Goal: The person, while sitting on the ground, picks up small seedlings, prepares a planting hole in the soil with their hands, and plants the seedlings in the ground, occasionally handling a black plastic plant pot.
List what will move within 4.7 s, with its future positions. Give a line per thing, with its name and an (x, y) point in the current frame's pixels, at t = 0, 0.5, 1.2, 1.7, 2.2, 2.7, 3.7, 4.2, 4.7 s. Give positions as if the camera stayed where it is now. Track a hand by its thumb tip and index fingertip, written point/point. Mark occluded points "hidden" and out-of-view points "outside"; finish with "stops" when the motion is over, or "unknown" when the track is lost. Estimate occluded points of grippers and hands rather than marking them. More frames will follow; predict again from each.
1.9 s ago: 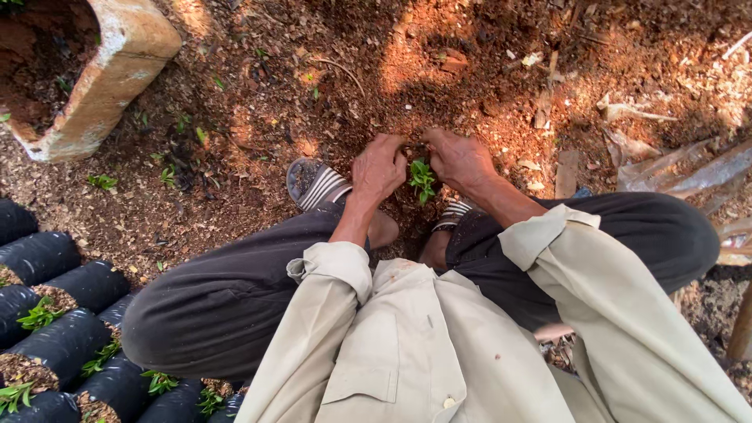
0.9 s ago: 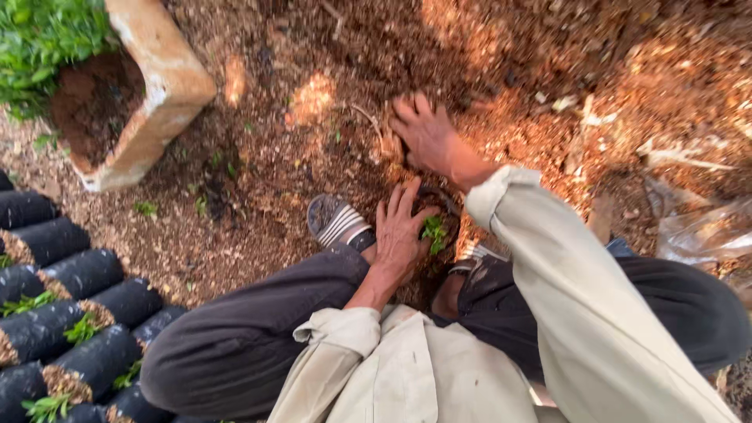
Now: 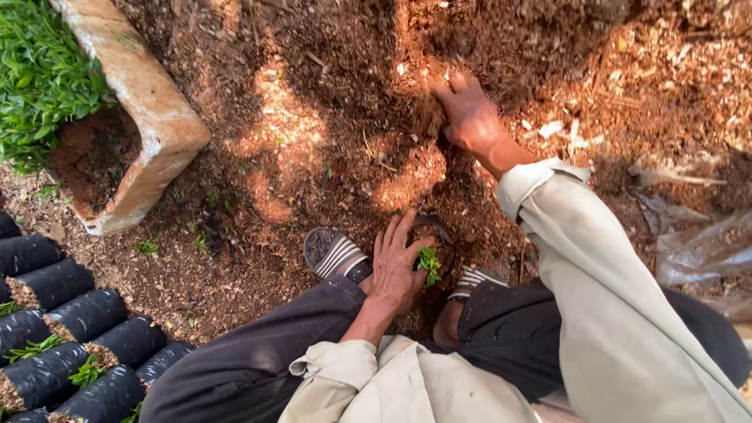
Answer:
seedling in a soil-filled black bag: (428, 258) (428, 239) (432, 242) (433, 252) (429, 246) (432, 244) (435, 250) (440, 246) (443, 251)
left hand: (419, 274)/(430, 244) (424, 251)/(431, 223) (406, 231)/(400, 208) (407, 225)/(406, 219) (404, 228)/(394, 213) (401, 238)/(394, 212) (417, 236)/(410, 215) (412, 223)/(411, 210) (424, 225)/(414, 221)
right hand: (452, 129)/(433, 90) (460, 157)/(464, 129) (459, 239)/(450, 208) (454, 242)/(425, 223) (451, 236)/(420, 219) (447, 233)/(426, 218) (462, 191)/(443, 187) (450, 233)/(422, 227) (462, 174)/(430, 168)

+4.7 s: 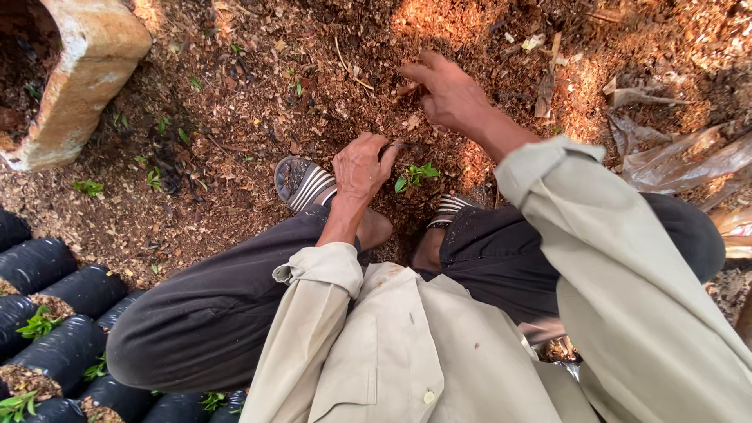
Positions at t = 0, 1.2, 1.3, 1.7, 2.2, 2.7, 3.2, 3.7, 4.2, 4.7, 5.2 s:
left hand: (395, 148)/(384, 145) (406, 188)/(413, 166) (406, 187)/(413, 166) (395, 178)/(398, 153) (380, 161)/(376, 151) (382, 161)/(370, 147) (381, 154)/(380, 142) (406, 188)/(409, 161) (387, 166)/(378, 133) (379, 164)/(378, 136) (375, 163)/(368, 138)
right hand: (435, 95)/(402, 90) (442, 132)/(429, 120) (442, 126)/(433, 121) (423, 164)/(403, 116) (419, 148)/(391, 141) (414, 154)/(388, 149) (425, 148)/(407, 143) (443, 136)/(425, 125) (444, 151)/(424, 121) (427, 133)/(431, 132) (407, 141)/(381, 138)

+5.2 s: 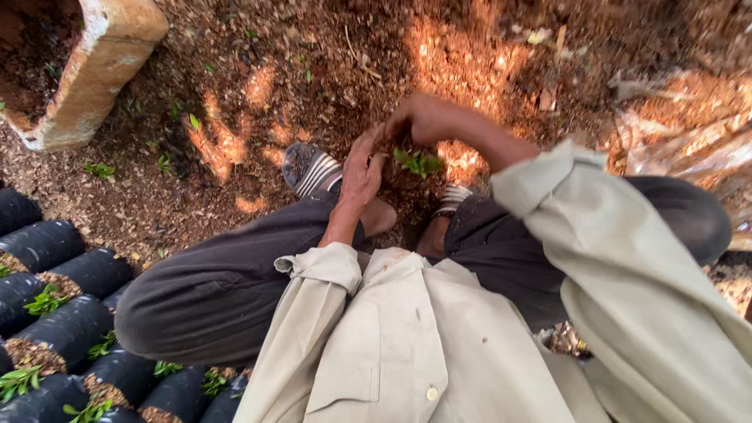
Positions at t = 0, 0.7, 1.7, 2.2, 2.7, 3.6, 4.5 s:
left hand: (379, 155)/(373, 130) (382, 143)/(380, 128) (410, 176)/(413, 153) (407, 185)/(415, 146) (384, 169)/(392, 146) (386, 168)/(385, 127) (382, 152)/(382, 127)
right hand: (412, 133)/(386, 129) (411, 145)/(393, 137) (434, 138)/(422, 126) (428, 155)/(415, 121) (449, 150)/(433, 141) (425, 151)/(412, 115) (437, 166)/(413, 143)

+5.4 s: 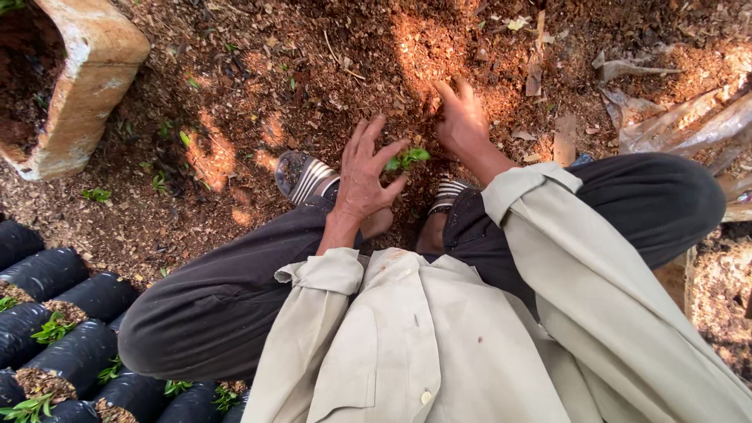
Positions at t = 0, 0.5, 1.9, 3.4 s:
seedling in a soil-filled black bag: (407, 161) (399, 158) (410, 161) (294, 134)
left hand: (395, 179)/(399, 143) (388, 174)/(396, 149) (392, 181)/(399, 138) (277, 176)/(260, 138)
right hand: (444, 129)/(436, 100) (427, 148)/(416, 121) (440, 142)/(424, 128) (342, 79)/(336, 85)

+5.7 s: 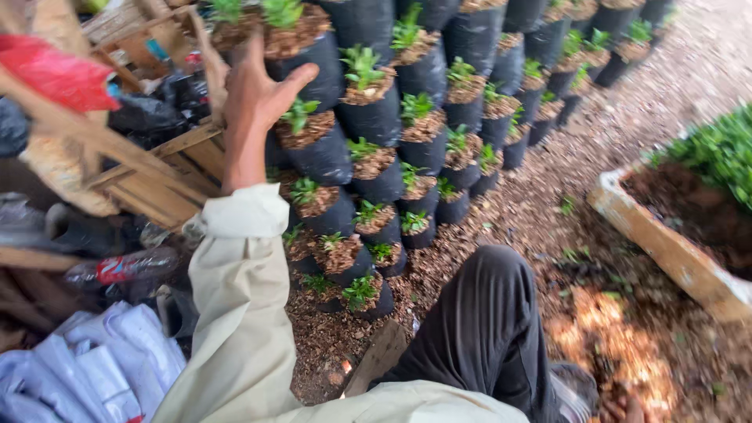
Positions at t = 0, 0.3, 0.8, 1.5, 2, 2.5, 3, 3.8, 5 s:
left hand: (308, 65)/(252, 19) (458, 166)/(436, 165) (578, 304)/(605, 289) (644, 353)/(683, 335) (610, 310)/(638, 292) (619, 332)/(652, 317) (625, 371)/(667, 359) outside outside

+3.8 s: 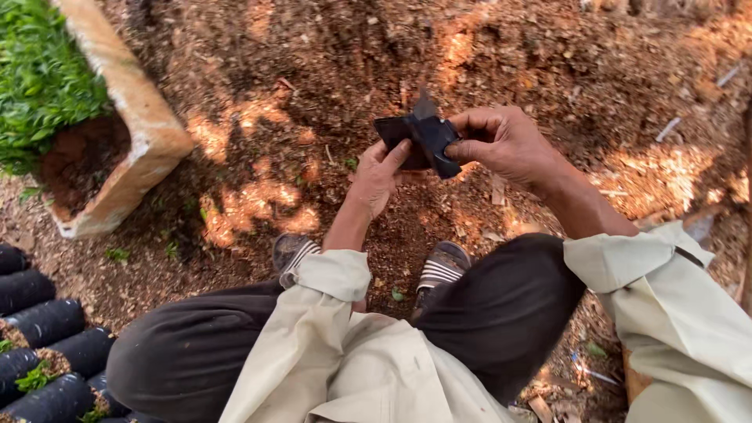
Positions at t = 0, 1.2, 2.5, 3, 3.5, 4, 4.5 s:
empty black plastic planting bag: (409, 141) (406, 153) (366, 181) (366, 195) (318, 209) (356, 237) (328, 255)
flat folded black plastic bag: (437, 139) (471, 270) stops
left hand: (409, 144)/(417, 139) (406, 151)/(402, 137) (363, 174)/(359, 170) (356, 186)/(349, 185) (312, 202)/(316, 191) (350, 215)/(358, 203) (325, 225)/(329, 224)
right hand: (448, 154)/(437, 132) (419, 151)/(425, 144) (396, 167)/(389, 163) (404, 172)/(407, 162) (362, 191)/(348, 175) (254, 269)/(245, 247) (265, 303)/(255, 281)

